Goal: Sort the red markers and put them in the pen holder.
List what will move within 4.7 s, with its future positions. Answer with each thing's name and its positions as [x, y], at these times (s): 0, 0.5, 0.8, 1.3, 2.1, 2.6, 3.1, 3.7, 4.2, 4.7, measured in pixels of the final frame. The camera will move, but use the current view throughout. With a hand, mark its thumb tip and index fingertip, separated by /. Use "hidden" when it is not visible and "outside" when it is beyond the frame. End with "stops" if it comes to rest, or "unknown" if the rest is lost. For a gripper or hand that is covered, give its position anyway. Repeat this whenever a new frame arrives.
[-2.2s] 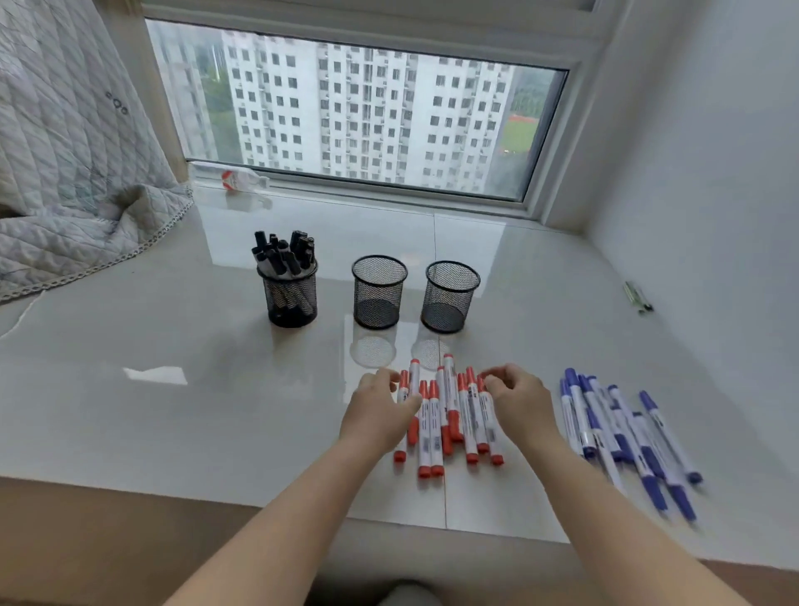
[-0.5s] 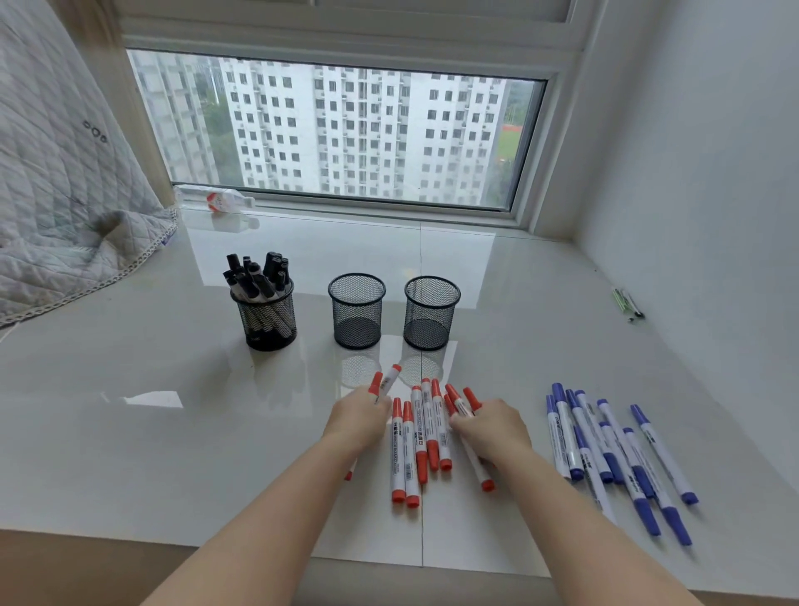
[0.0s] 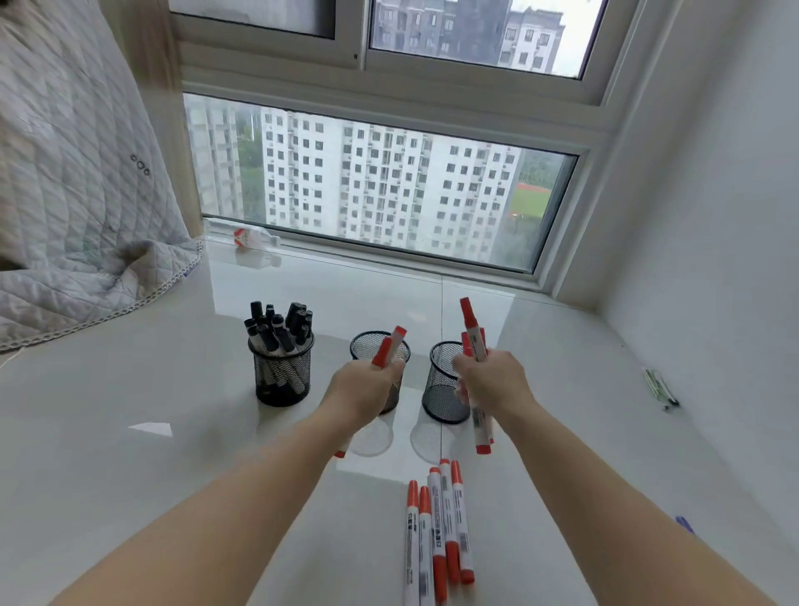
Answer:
bunch of red markers: [376, 380] [361, 303] [364, 326] [365, 337] hidden hidden hidden hidden hidden hidden
bunch of red markers: [477, 375] [418, 314] [405, 333] [385, 346] hidden hidden hidden hidden hidden hidden
bunch of red markers: [418, 545] [418, 545] [418, 545] [418, 545] [418, 545] [411, 524] [389, 510] [377, 466] [363, 354] [367, 316]
bunch of red markers: [449, 525] [449, 525] [449, 525] [449, 525] [449, 525] [447, 501] [457, 502] [463, 479] [452, 326] [420, 320]
left hand: [399, 358]/[385, 392] [373, 272]/[380, 297] [382, 309]/[388, 328] [375, 321]/[360, 310] [436, 518]/[396, 477] [427, 510]/[399, 495] [402, 503]/[387, 490] [393, 463]/[392, 477] [388, 317]/[390, 348] [379, 284]/[376, 303]
right hand: [456, 361]/[460, 374] [414, 292]/[407, 300] [400, 314]/[388, 321] [391, 328]/[405, 307] [442, 479]/[459, 481] [441, 480]/[466, 472] [440, 494]/[459, 510] [445, 468]/[448, 470] [424, 303]/[435, 319] [413, 293]/[406, 301]

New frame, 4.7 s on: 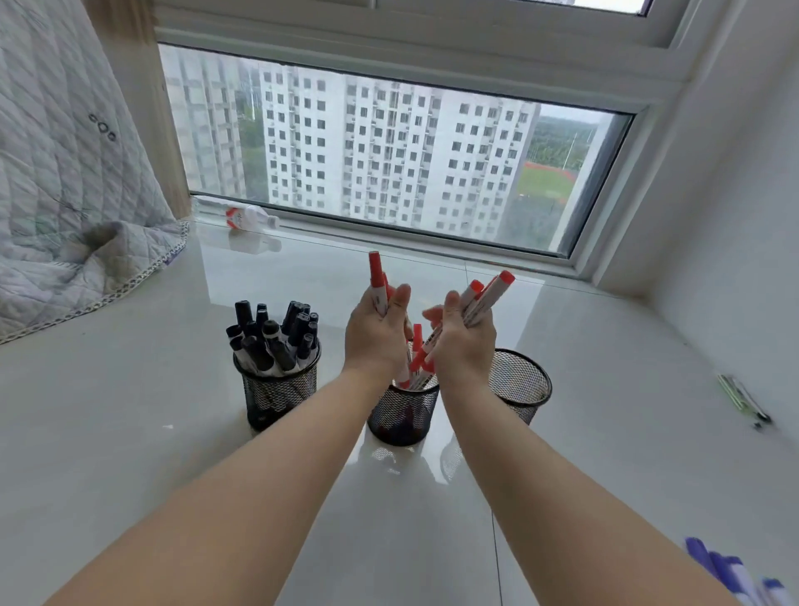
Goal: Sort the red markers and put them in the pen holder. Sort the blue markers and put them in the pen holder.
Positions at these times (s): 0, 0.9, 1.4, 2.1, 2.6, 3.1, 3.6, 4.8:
bunch of red markers: [387, 315] [383, 367] hidden hidden hidden hidden hidden hidden
bunch of red markers: [457, 322] [433, 365] hidden hidden hidden hidden hidden hidden
bunch of blue markers: outside outside outside outside outside outside [661, 562] [560, 366]
bunch of blue markers: outside outside outside outside outside outside outside [775, 418]
left hand: [407, 278]/[404, 304] [395, 348]/[395, 348] [383, 328]/[403, 342] [488, 452]/[493, 423] outside outside/[715, 594] [701, 594]/[647, 544] [590, 368]/[588, 397]
right hand: [452, 289]/[444, 300] [401, 351]/[411, 338] [428, 337]/[421, 329] [539, 486]/[531, 442] outside outside outside [677, 372]/[692, 401]

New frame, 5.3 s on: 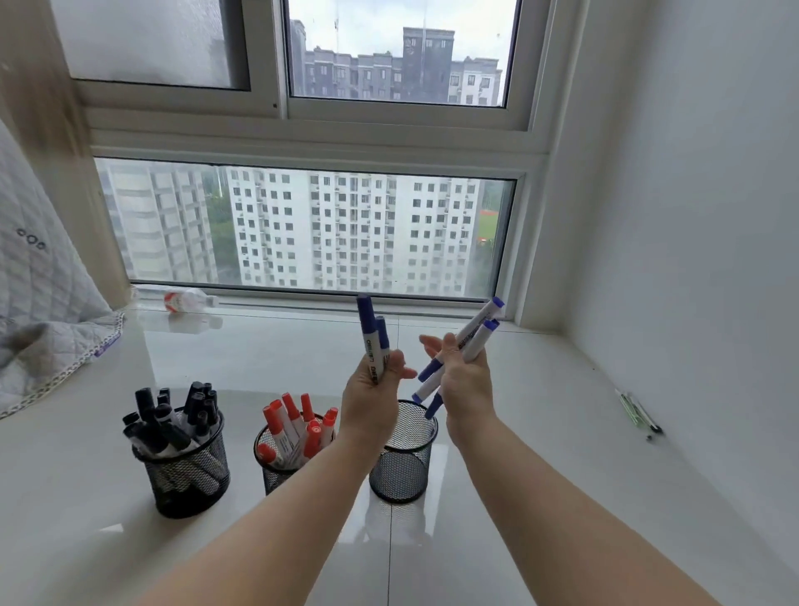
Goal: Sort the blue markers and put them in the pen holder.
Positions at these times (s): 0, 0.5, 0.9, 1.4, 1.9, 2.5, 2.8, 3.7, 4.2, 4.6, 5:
black mesh pen holder: [402, 454] [402, 454] [448, 530] [460, 531] stops
bunch of blue markers: [376, 354] [390, 418] [421, 471] hidden hidden hidden hidden hidden hidden hidden hidden
bunch of blue markers: [458, 356] [451, 415] [476, 481] hidden hidden hidden hidden hidden hidden hidden hidden
bunch of blue markers: outside outside outside outside outside outside outside [401, 450] [436, 442] [432, 466] [430, 479]
bunch of blue markers: outside outside outside outside outside outside outside [573, 475] [512, 455] [496, 473] [492, 490]
left hand: [398, 349]/[407, 360] [409, 407]/[414, 415] [442, 446]/[436, 457] [495, 563]/[476, 503] outside outside/[558, 599] outside [430, 447]/[434, 483] [454, 418]/[457, 451] [453, 453]/[451, 467] [447, 474]/[445, 476]
right hand: [446, 331]/[443, 332] [436, 401]/[429, 409] [454, 448]/[459, 441] [650, 558]/[633, 553] outside outside outside [551, 439]/[539, 470] [506, 433]/[484, 469] [477, 456]/[475, 475] [472, 465]/[478, 475]

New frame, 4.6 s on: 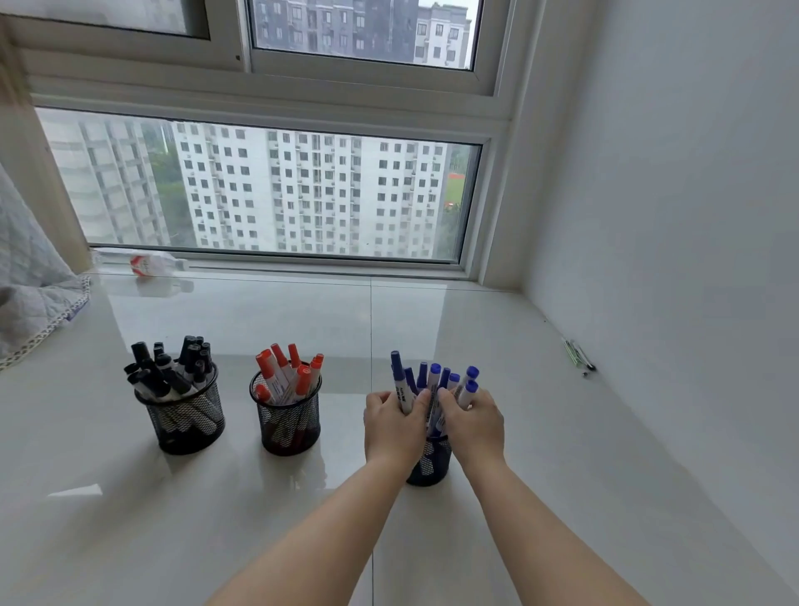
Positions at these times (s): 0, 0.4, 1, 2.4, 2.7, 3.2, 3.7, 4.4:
black mesh pen holder: [428, 450] [428, 450] [418, 496] [410, 569] stops
blue-capped white marker: hidden hidden hidden [400, 454] [367, 412] [331, 419] [377, 459] [369, 499]
blue-capped white marker: hidden hidden hidden [459, 448] [476, 403] [531, 430] [520, 472] [456, 529]
left hand: [424, 387]/[423, 400] [420, 404]/[418, 407] [413, 449]/[408, 443] [410, 412]/[400, 404] [334, 381]/[330, 396] [344, 435]/[356, 430] [397, 476]/[405, 490] [391, 508]/[351, 426]
right hand: [445, 388]/[443, 403] [440, 395]/[445, 402] [433, 446]/[440, 441] [458, 417]/[465, 414] [523, 403]/[524, 407] [470, 446]/[478, 425] [475, 467]/[470, 475] [458, 502]/[476, 480]

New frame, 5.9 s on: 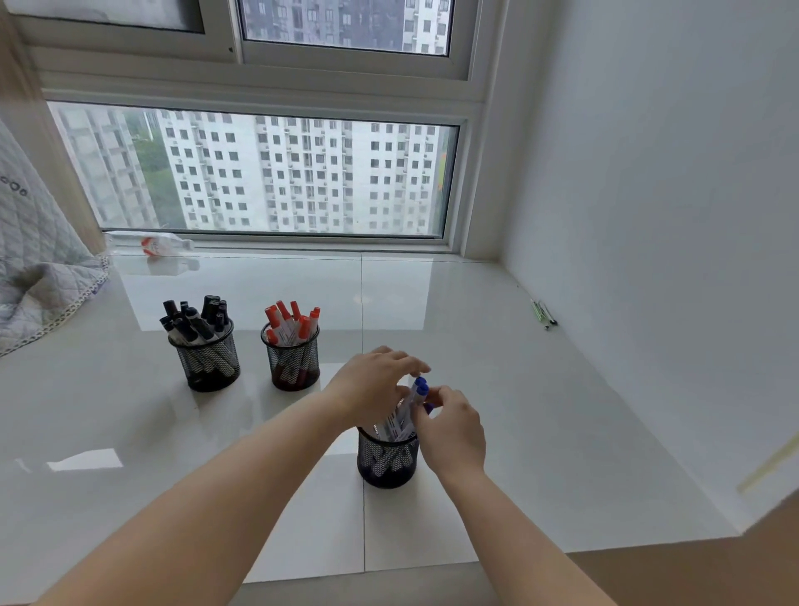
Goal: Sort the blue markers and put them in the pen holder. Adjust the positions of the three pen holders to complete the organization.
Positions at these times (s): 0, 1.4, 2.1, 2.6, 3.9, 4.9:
blue-capped white marker: hidden [323, 345] [357, 385] [364, 410] hidden hidden
blue-capped white marker: [412, 402] [467, 354] [438, 355] [421, 401] hidden hidden
left hand: [405, 380]/[430, 361] [314, 374]/[315, 375] [369, 384]/[379, 388] [380, 418]/[367, 400] [375, 423]/[374, 385] [314, 366]/[265, 340]
right hand: [416, 388]/[420, 397] [445, 361]/[447, 352] [418, 361]/[417, 364] [414, 401]/[419, 411] [383, 454]/[413, 411] [380, 408]/[390, 391]

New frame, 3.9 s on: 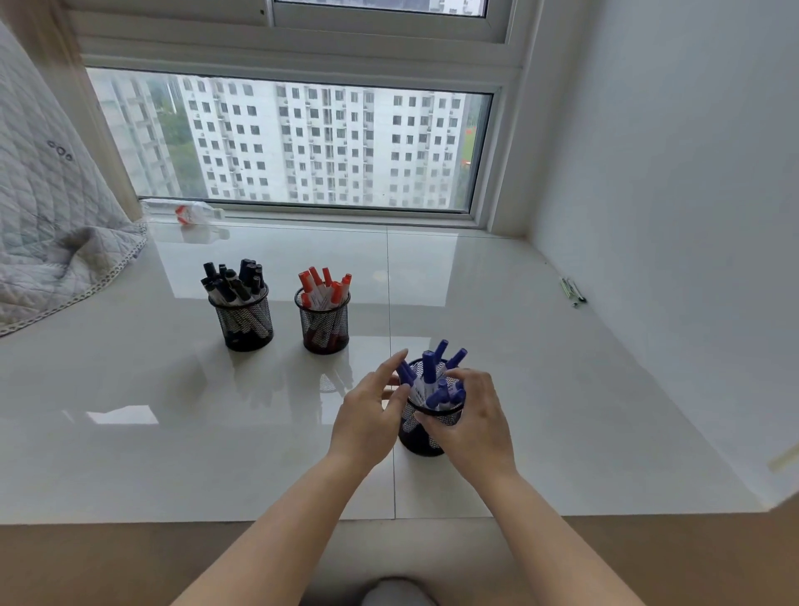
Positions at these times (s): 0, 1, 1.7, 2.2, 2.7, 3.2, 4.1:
black mesh pen holder: [323, 320] [323, 318] [321, 374] [332, 429] [329, 438] stops
red-capped white marker: hidden hidden hidden [314, 390] [314, 390] [318, 388] [254, 307]
red-capped white marker: hidden hidden hidden [360, 400] [360, 400] [365, 403] [416, 290]
left hand: [407, 384]/[407, 348] [344, 332]/[297, 305] [341, 390]/[305, 362] [357, 445]/[319, 407] [287, 367]/[289, 365] [324, 365]/[322, 362] [246, 332]/[252, 333]
right hand: [415, 413]/[444, 375] [410, 371]/[421, 356] [345, 391]/[350, 364] [342, 414]/[362, 393] [368, 403]/[373, 380] [361, 396]/[360, 382] [412, 319]/[406, 312]

